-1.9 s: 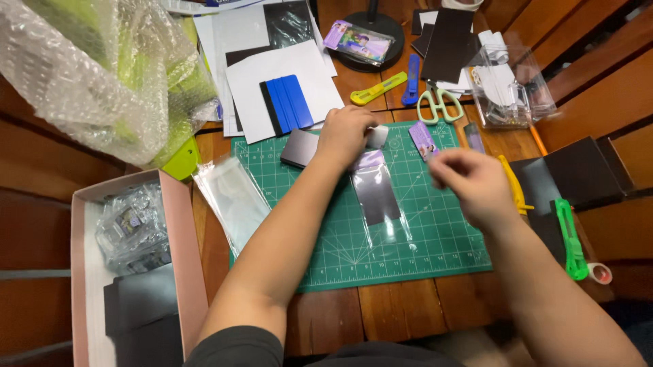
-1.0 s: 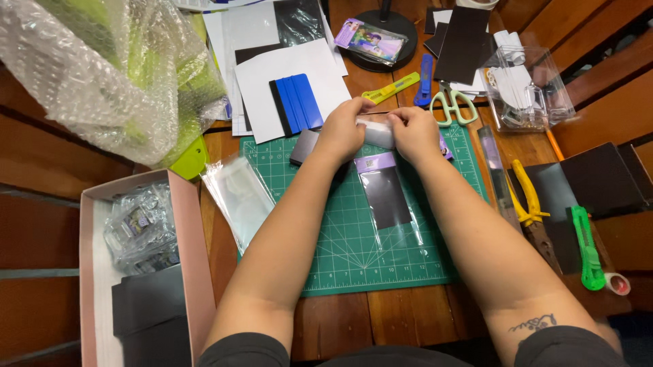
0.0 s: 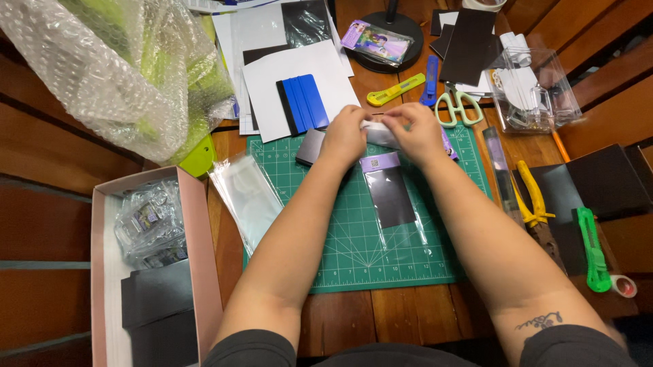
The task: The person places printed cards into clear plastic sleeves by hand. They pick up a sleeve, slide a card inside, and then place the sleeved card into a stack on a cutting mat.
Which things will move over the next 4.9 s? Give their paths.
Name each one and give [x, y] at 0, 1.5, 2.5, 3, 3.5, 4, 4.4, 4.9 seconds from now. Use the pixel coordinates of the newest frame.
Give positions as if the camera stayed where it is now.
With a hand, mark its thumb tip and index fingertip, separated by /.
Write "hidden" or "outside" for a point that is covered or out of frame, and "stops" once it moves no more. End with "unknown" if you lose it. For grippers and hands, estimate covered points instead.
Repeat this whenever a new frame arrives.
left hand: [365, 130]/[370, 120] [391, 227]/[394, 192] [402, 187]/[392, 189] [397, 208]/[385, 201] [394, 203]/[385, 195] stops
right hand: [382, 121]/[386, 116] [411, 234]/[419, 211] [416, 222]/[415, 217] [413, 209]/[414, 205] [414, 207]/[415, 200] [426, 200]/[426, 193] [422, 206]/[423, 197] [418, 208]/[420, 201]

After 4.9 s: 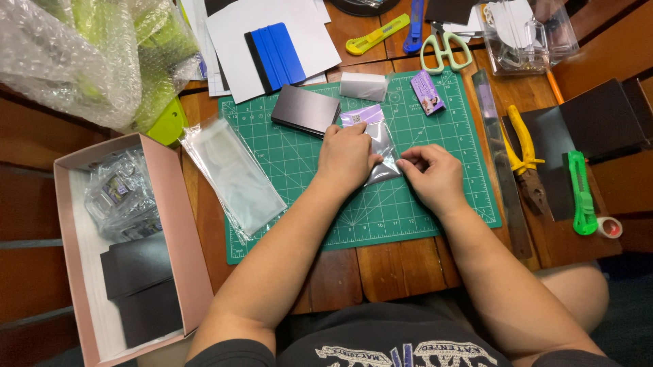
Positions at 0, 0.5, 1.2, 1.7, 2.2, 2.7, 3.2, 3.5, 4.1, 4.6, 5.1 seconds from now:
left hand: [379, 159]/[367, 151] [380, 158]/[366, 153] [380, 158]/[366, 147] [381, 160]/[366, 142] [376, 156]/[363, 139] [366, 166]/[363, 141] [358, 171]/[364, 135] [356, 171]/[367, 133] [393, 176]/[397, 148] [431, 244]/[419, 188] [421, 228]/[412, 211]
right hand: [402, 162]/[403, 155] [399, 159]/[402, 156] [418, 150]/[421, 140] [378, 188]/[372, 178] [372, 187]/[367, 172] [374, 181]/[372, 161] [374, 181]/[382, 149] [385, 174]/[395, 145] [417, 165]/[413, 142] [409, 145]/[405, 134] [360, 132]/[385, 107]

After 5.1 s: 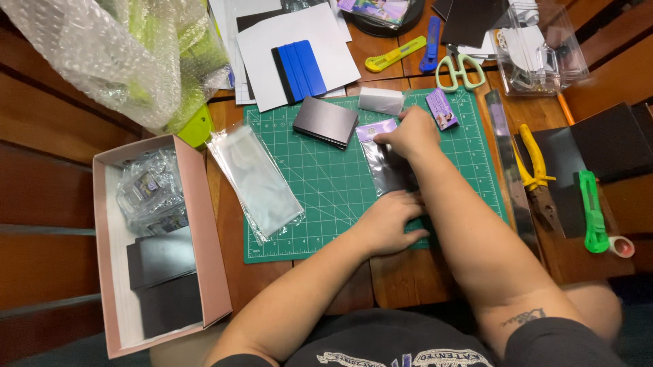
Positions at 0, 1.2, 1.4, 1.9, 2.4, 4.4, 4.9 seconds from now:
sleeved dark card with purple header: [386, 159] [393, 137] [387, 151] [381, 153] [340, 128] hidden hidden
left hand: [433, 236]/[425, 220] [394, 161]/[365, 123] [393, 157]/[385, 141] [387, 149]/[375, 138] [325, 114]/[324, 109] [312, 148]/[308, 139] [250, 178]/[219, 165]
right hand: [376, 143]/[401, 120] [390, 140]/[377, 123] [384, 133]/[362, 90] [380, 121]/[374, 118] [374, 155]/[367, 133] unknown

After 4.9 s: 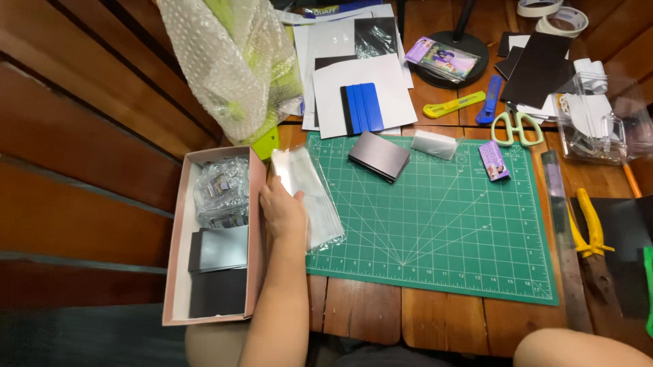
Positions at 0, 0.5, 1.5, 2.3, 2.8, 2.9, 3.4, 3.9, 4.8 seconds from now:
single clear plastic sleeve: hidden [298, 196] [400, 192] [396, 195] [390, 202] [390, 202] [396, 204] stops
left hand: [301, 196]/[277, 180] [280, 187]/[276, 189] [365, 168]/[354, 150] [369, 180]/[363, 178] [421, 208]/[421, 198] [434, 222]/[435, 208] [444, 225]/[445, 206] [449, 224]/[449, 202] [452, 224]/[448, 201]
right hand: [615, 213]/[612, 193] outside [436, 194]/[442, 186] [439, 191]/[440, 184] [441, 204]/[452, 182] [441, 205]/[453, 181] [489, 196]/[494, 189] [479, 200]/[481, 194] [473, 203]/[474, 192]

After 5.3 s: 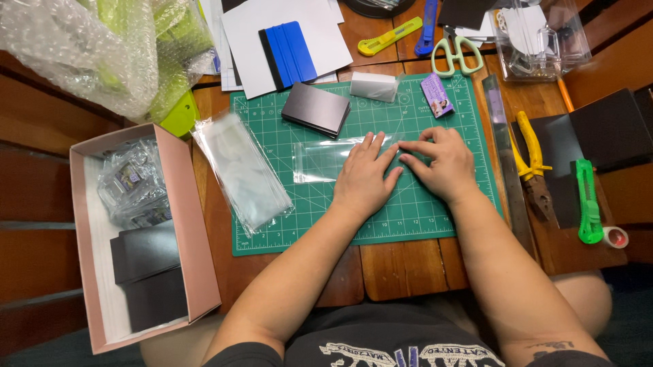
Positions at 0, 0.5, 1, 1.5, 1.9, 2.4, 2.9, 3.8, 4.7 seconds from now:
folded purple printed header card: hidden hidden hidden hidden hidden hidden [435, 91] [424, 133] [372, 156]
left hand: [401, 171]/[395, 146] [371, 171]/[370, 145] [371, 171]/[370, 144] [367, 169]/[369, 145] [390, 164]/[391, 147] [389, 168]/[390, 146] [389, 167]/[390, 146] [385, 164]/[388, 155] [362, 136]/[366, 136]
right hand: [405, 156]/[402, 145] [404, 158]/[402, 146] [404, 158]/[403, 148] [405, 158]/[404, 148] [405, 158]/[404, 148] [443, 128]/[426, 66] [452, 117]/[430, 73] [440, 161]/[403, 99] [374, 135]/[358, 134]

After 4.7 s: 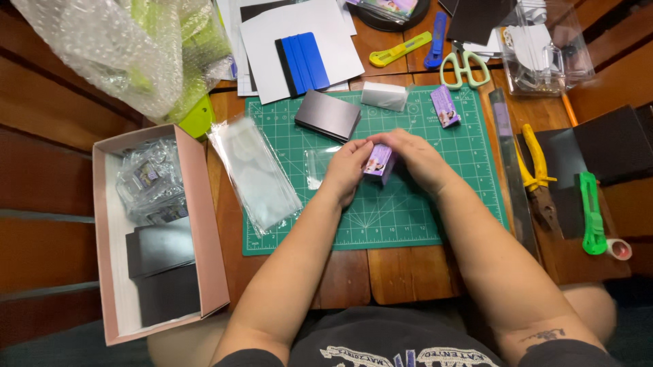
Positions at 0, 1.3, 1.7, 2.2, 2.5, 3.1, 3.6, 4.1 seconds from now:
right hand: [384, 142]/[367, 141] [372, 155]/[372, 153] stops

